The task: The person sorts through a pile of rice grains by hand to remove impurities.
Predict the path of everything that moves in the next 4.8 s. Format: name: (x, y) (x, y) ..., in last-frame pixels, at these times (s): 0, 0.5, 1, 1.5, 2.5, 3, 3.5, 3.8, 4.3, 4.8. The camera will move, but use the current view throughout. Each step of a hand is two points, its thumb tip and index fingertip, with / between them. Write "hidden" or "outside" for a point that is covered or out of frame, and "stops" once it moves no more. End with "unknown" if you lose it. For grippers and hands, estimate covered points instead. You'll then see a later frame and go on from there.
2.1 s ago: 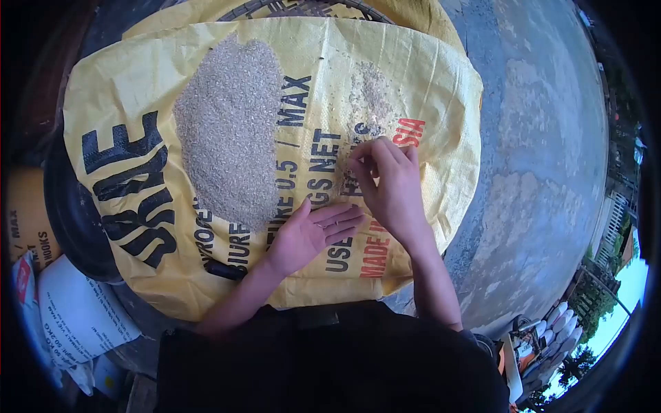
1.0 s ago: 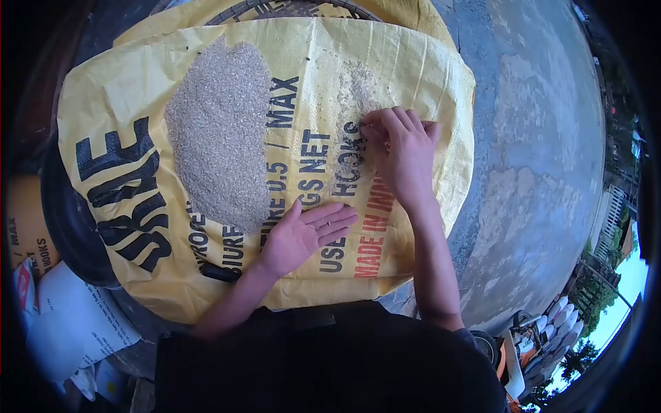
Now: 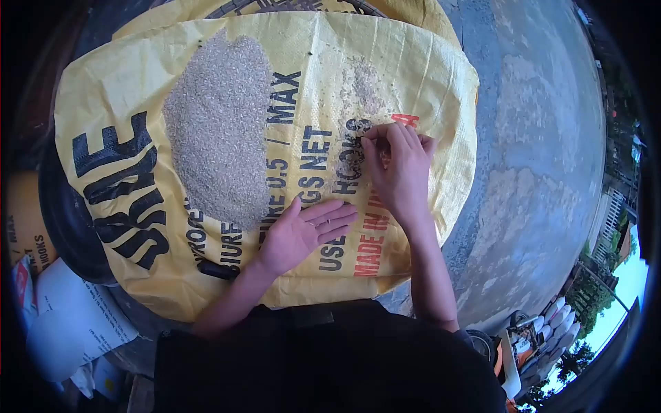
right hand: (367, 141)/(374, 139) (363, 145)/(370, 142) (355, 182)/(361, 178) (359, 167)/(365, 162) (368, 165)/(376, 162) (352, 201)/(361, 198) (361, 167)/(366, 161) (355, 167)/(361, 162) (357, 171)/(362, 167) (337, 206)/(346, 200)

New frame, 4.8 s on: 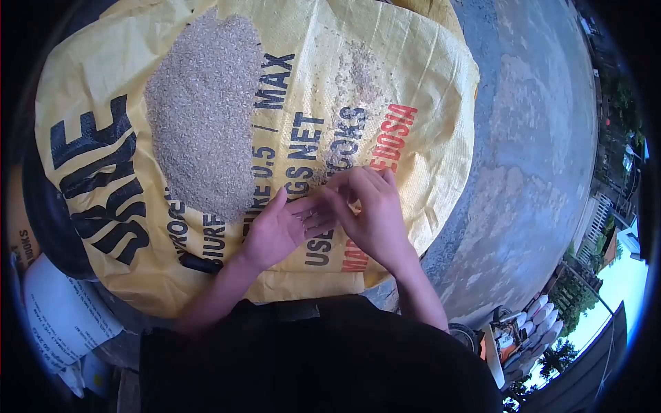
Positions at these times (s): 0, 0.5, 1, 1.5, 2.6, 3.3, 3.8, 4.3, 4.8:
right hand: (328, 199)/(337, 193) (337, 132)/(341, 129) (335, 196)/(341, 192) (368, 125)/(376, 121) (346, 167)/(357, 164) (368, 92)/(375, 92) (366, 158)/(365, 161) (330, 220)/(334, 212) (346, 194)/(352, 189)

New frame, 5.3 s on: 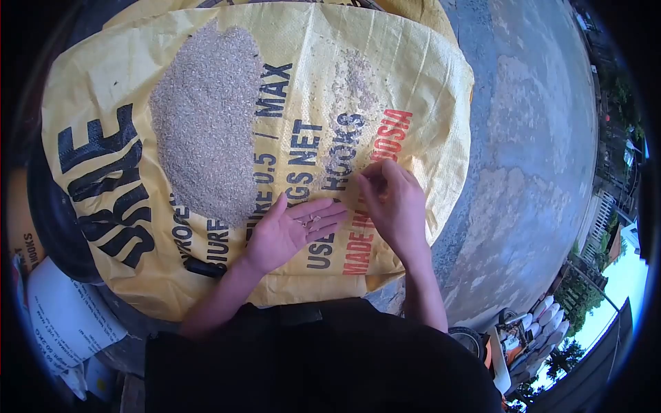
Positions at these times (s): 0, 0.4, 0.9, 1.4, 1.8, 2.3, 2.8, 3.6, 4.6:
right hand: (361, 179)/(372, 179) (348, 177)/(369, 182) (337, 172)/(345, 164) (340, 169)/(345, 167) (345, 173)/(349, 168) (343, 176)/(348, 171) (341, 171)/(347, 169) (352, 172)/(361, 171) (336, 201)/(323, 182)

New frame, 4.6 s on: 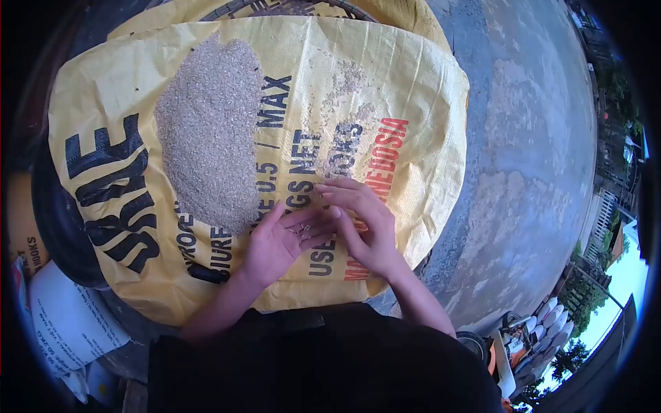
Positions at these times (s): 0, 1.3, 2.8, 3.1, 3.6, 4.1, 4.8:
left hand: (273, 199)/(322, 204) (356, 286)/(383, 292) (303, 205)/(300, 197) (296, 218)/(295, 209) (290, 214)/(295, 206) (286, 213)/(292, 205) (282, 213)/(289, 206)
right hand: (335, 208)/(323, 190) (325, 218)/(293, 219) (340, 201)/(346, 196) (325, 197)/(330, 192) (324, 199)/(329, 194) (320, 197)/(324, 191) (370, 195)/(376, 192)

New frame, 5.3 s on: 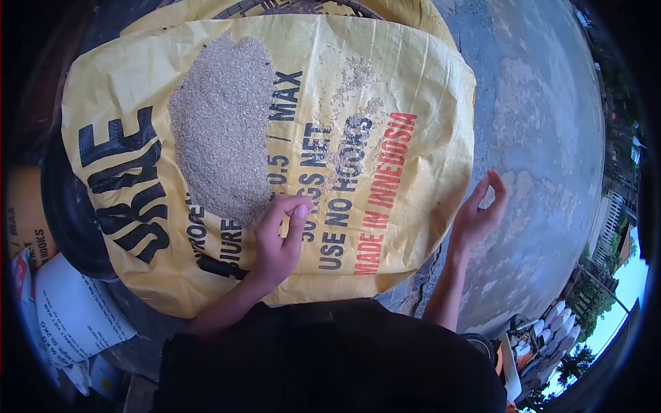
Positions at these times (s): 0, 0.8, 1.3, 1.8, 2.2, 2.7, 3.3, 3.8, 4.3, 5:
small scattered batch of rice grains: (353, 107) (327, 110) (308, 128) (308, 145) (288, 178) hidden hidden hidden hidden hidden
handful of rice grains: hidden hidden hidden (102, 188) (102, 188) (105, 184) (120, 207) (103, 208) (95, 216) (357, 175)
left hand: (302, 208)/(307, 202) (185, 217)/(193, 198) (113, 284)/(110, 270) (83, 211)/(84, 211) (91, 207)/(94, 207) (105, 173)/(106, 171) (127, 197)/(130, 186) (101, 188)/(101, 204) (84, 193)/(85, 210) (370, 158)/(352, 188)
right hand: (479, 180)/(490, 172) (336, 90)/(383, 56) (297, 90)/(325, 38) (301, 161)/(341, 107) (283, 171)/(318, 113) (253, 200)/(268, 140) (256, 193)/(273, 139) (291, 167)/(341, 133) (255, 163)/(303, 117) (234, 218)/(239, 166)

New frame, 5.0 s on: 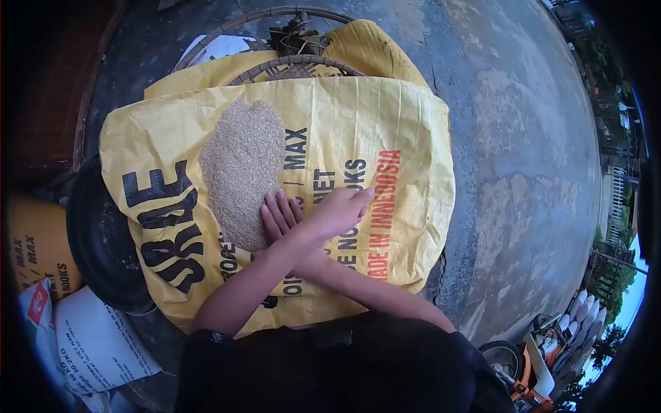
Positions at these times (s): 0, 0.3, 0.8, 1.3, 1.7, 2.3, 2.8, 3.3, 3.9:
handful of rice grains: (359, 204) (373, 196) (357, 126) (356, 130) (356, 130) (355, 143) (348, 145) stops
left hand: (368, 189)/(356, 215) (384, 179)/(379, 196) (364, 94)/(367, 109) (343, 111)/(343, 115) (338, 123)/(334, 103) (368, 214)/(366, 177) (300, 181)/(336, 175) (294, 192)/(332, 189) (292, 195)/(333, 193)
right hand: (263, 250)/(264, 207) (267, 248)/(266, 207) (261, 254)/(266, 207) (285, 254)/(282, 214) (379, 178)/(382, 171) (382, 138)/(384, 135) (347, 112)/(353, 108) (332, 199)/(338, 195) (358, 139)/(363, 135)

